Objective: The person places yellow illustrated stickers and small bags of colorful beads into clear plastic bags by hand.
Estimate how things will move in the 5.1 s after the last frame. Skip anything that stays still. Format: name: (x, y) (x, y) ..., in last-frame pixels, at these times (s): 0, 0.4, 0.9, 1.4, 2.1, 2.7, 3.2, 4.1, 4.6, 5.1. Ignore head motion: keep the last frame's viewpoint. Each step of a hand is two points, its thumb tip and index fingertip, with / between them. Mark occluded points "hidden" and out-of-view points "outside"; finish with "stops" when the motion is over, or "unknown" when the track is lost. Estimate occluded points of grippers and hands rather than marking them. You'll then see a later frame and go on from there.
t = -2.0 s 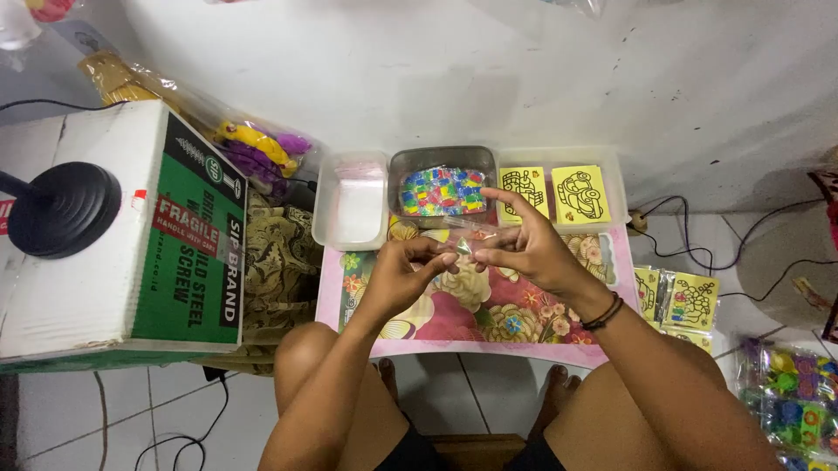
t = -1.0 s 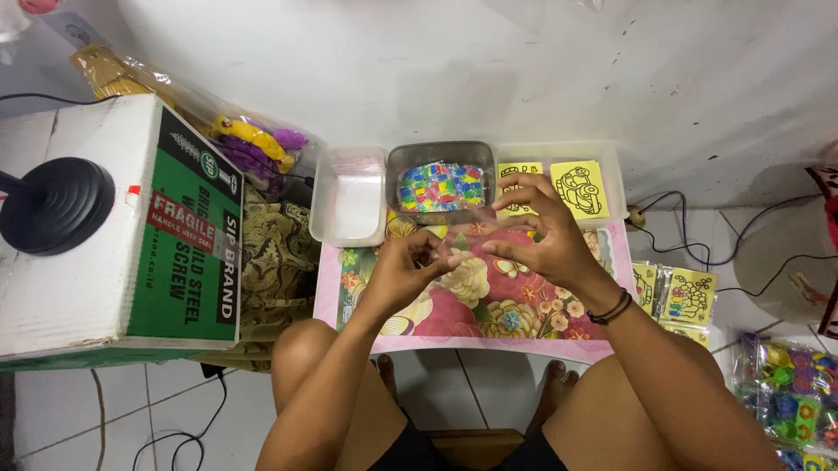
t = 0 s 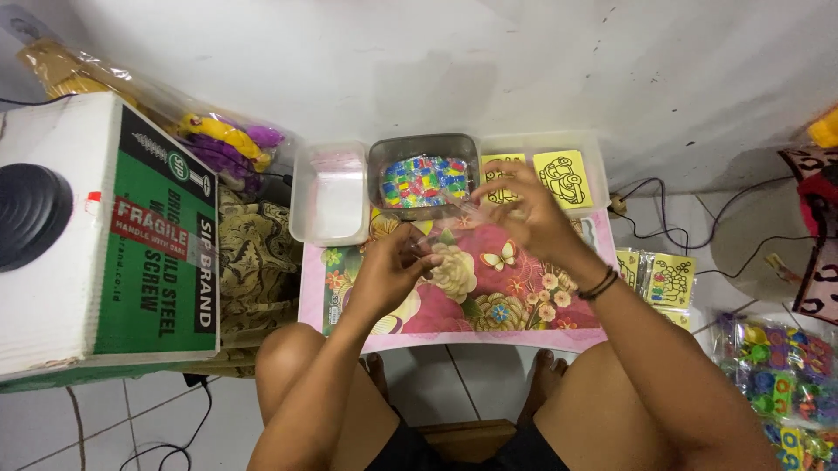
clear plastic bag: (443, 222) (440, 210) (434, 214) (434, 213) (430, 221) (430, 233) (432, 237) (436, 247) (441, 258) (444, 259)
yellow car sticker card: (563, 179) (563, 179) (558, 176) (559, 172) (537, 165) (467, 198) (469, 192) (452, 223) (446, 245) (456, 235)
left hand: (438, 263)/(428, 250) (438, 256)/(416, 240) (429, 255)/(407, 236) (428, 255)/(408, 237) (424, 258)/(407, 238) (428, 268)/(416, 243) (434, 274)/(424, 249) (434, 274)/(431, 255) (429, 280)/(437, 253) (431, 287)/(438, 251)
right hand: (481, 211)/(474, 195) (545, 195)/(543, 184) (556, 197)/(552, 197) (552, 197)/(550, 178) (581, 150)/(573, 134) (522, 181)/(519, 152) (526, 175)/(526, 146) (510, 202)/(512, 150) (500, 230)/(491, 223) (512, 221)/(499, 212)

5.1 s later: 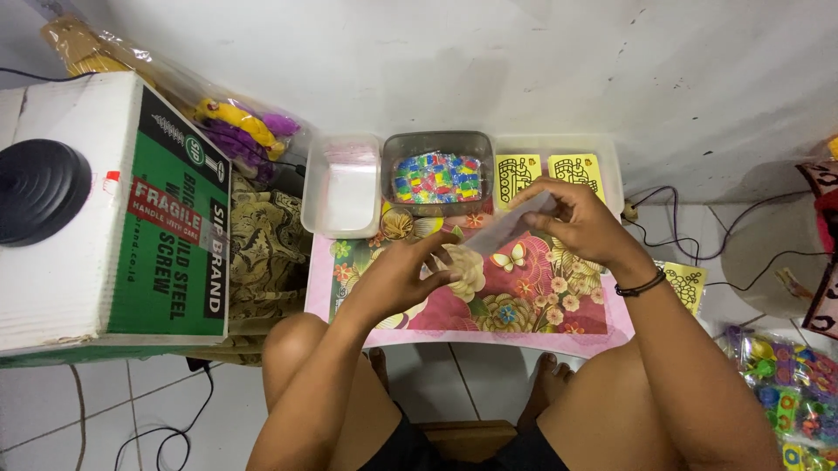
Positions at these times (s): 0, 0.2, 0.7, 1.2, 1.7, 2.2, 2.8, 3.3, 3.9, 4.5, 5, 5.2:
clear plastic bag: (461, 254) (463, 247) (452, 224) (443, 218) (450, 220) (459, 220) (468, 214) (466, 217) (433, 201) (389, 177) (379, 173) (376, 171)
yellow car sticker card: (507, 224) (516, 219) (517, 203) (499, 201) (509, 197) (491, 207) (466, 216) (453, 221) (413, 206) (375, 185) (366, 183) (363, 180)
left hand: (447, 282)/(455, 245) (439, 275)/(448, 245) (415, 217)/(422, 195) (418, 234)/(385, 182) (431, 242)/(405, 192) (436, 230)/(423, 204) (431, 234)/(420, 203) (432, 237)/(420, 207) (396, 215)/(389, 189) (359, 199)/(347, 179) (349, 197)/(337, 177) (347, 195)/(335, 175)
right hand: (530, 219)/(518, 209) (535, 229)/(519, 215) (550, 216)/(528, 207) (560, 234)/(517, 195) (530, 195)/(546, 161) (535, 193)/(537, 173) (509, 218)/(508, 182) (504, 220)/(499, 199) (506, 202)/(497, 197) (486, 212)/(481, 204) (465, 187)/(462, 172) (463, 174)/(454, 162)

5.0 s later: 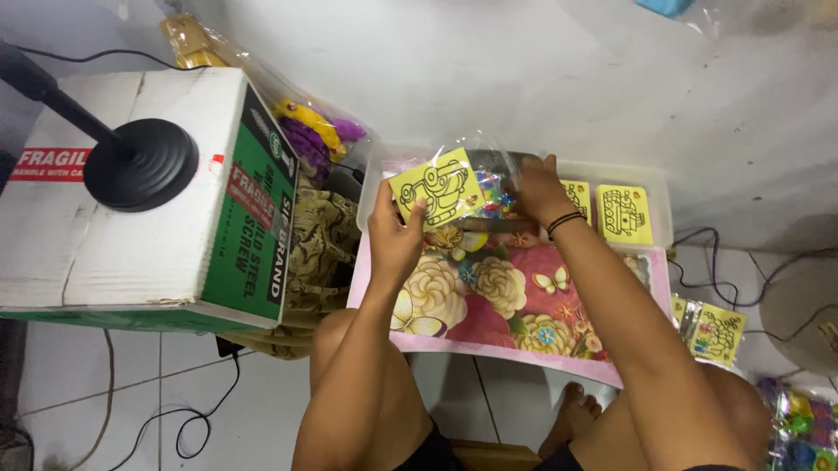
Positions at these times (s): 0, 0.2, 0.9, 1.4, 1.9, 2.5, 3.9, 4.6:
clear plastic bag: (450, 182) (448, 180) (465, 185) (513, 219) (530, 240) (547, 251) (543, 255) (553, 254)
yellow car sticker card: (436, 190) (434, 187) (450, 190) (490, 223) (510, 241) (528, 251) (524, 253) (536, 252)
small packet of colorful beads: hidden hidden (534, 175) (593, 201) (568, 231) (557, 254) (525, 273) (526, 269)
left hand: (419, 201)/(409, 181) (417, 200)/(408, 180) (431, 201)/(424, 178) (471, 227)/(466, 202) (492, 249)/(490, 222) (504, 256)/(507, 231) (512, 264)/(503, 231) (512, 266)/(510, 226)
right hand: (515, 205)/(514, 190) (514, 192)/(505, 180) (525, 183)/(523, 174) (600, 201)/(593, 189) (579, 233)/(577, 225) (568, 259)/(571, 209) (550, 274)/(545, 260) (567, 270)/(565, 266)

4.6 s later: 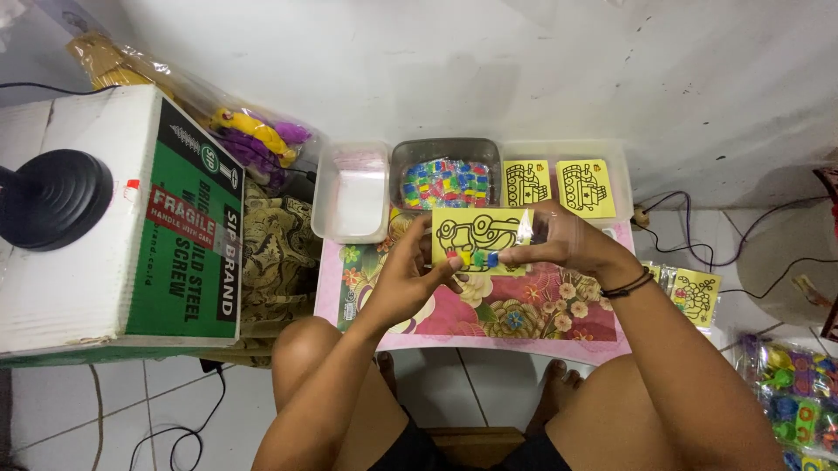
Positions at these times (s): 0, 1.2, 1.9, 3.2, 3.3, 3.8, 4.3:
clear plastic bag: (498, 241) (492, 241) (410, 187) (463, 237) (465, 237) (474, 239) (479, 239)
yellow car sticker card: (481, 241) (474, 241) (392, 193) (449, 234) (451, 235) (457, 238) (465, 239)
small packet of colorful beads: (473, 259) (467, 262) (395, 217) (444, 255) (445, 255) (448, 258) (453, 228)
left hand: (455, 259)/(451, 217) (455, 260)/(448, 218) (386, 217)/(368, 187) (431, 249)/(426, 208) (434, 250)/(430, 211) (437, 252)/(431, 208) (446, 256)/(441, 211)
right hand: (513, 255)/(514, 251) (493, 247)/(496, 239) (490, 224)/(488, 208) (493, 241)/(470, 207) (508, 239)/(473, 198) (485, 260)/(471, 225) (484, 223)/(486, 229)

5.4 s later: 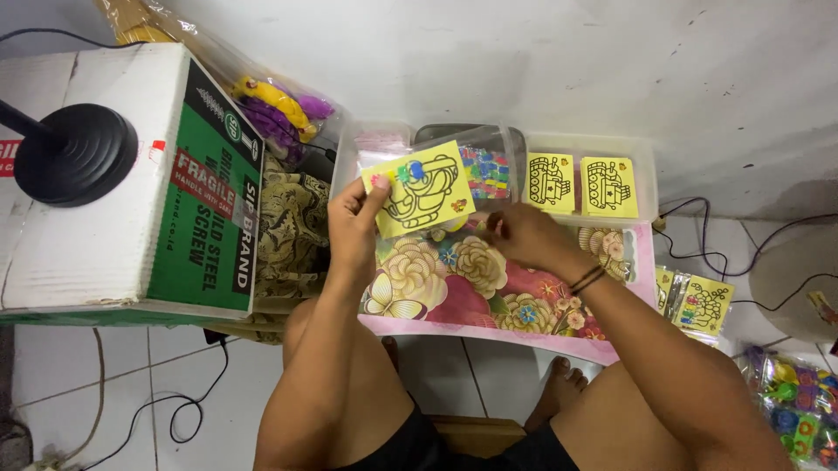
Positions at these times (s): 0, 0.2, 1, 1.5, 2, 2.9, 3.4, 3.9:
clear plastic bag: (439, 183) (453, 194) (458, 200) (457, 201) (458, 200) (485, 204) (495, 205) (499, 206)
yellow car sticker card: (419, 188) (434, 198) (439, 204) (438, 205) (437, 203) (467, 208) (480, 211) (482, 212)
small packet of colorful beads: (399, 175) (417, 183) (422, 188) (423, 188) (423, 187) (447, 195) (460, 199) (463, 200)
left hand: (385, 181)/(396, 184) (406, 186)/(414, 191) (411, 188)/(419, 199) (414, 188)/(422, 199) (413, 187)/(421, 198) (427, 201)/(434, 198) (443, 205)/(452, 201) (443, 210)/(454, 204)
right hand: (472, 236)/(486, 230) (445, 231)/(461, 230) (448, 240)/(448, 223) (437, 231)/(429, 221) (476, 181)/(483, 169) (549, 188)/(544, 184) (537, 203)/(538, 191) (556, 186)/(549, 188)

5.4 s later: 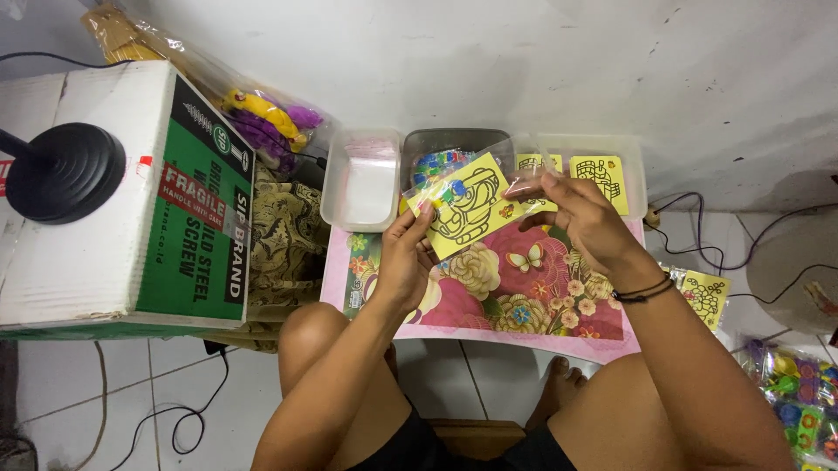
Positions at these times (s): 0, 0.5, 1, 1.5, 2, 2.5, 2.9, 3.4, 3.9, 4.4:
clear plastic bag: (477, 196) (476, 197) (476, 193) (476, 186) (497, 188) (461, 217) (454, 213) (461, 218) (478, 233) (479, 234)
yellow car sticker card: (463, 205) (464, 205) (465, 202) (464, 199) (493, 205) (462, 233) (455, 229) (462, 235) (477, 247) (479, 247)
small packet of colorful beads: (445, 196) (444, 197) (446, 194) (438, 201) (472, 220) (446, 244) (441, 242) (447, 246) (460, 264) (463, 265)
left hand: (428, 210)/(437, 204) (427, 210)/(436, 203) (427, 209)/(436, 203) (426, 217)/(439, 212) (444, 217)/(458, 214) (469, 239)/(452, 215) (467, 234)/(445, 210) (473, 242)/(451, 209) (441, 226)/(464, 213) (456, 227)/(465, 252)
right hand: (549, 175)/(511, 185) (539, 182)/(506, 195) (534, 182)/(532, 157) (507, 212)/(522, 147) (530, 197)/(550, 133) (501, 233)/(498, 168) (493, 249)/(487, 179) (497, 235)/(492, 172) (508, 223)/(501, 190) (505, 226)/(505, 197)

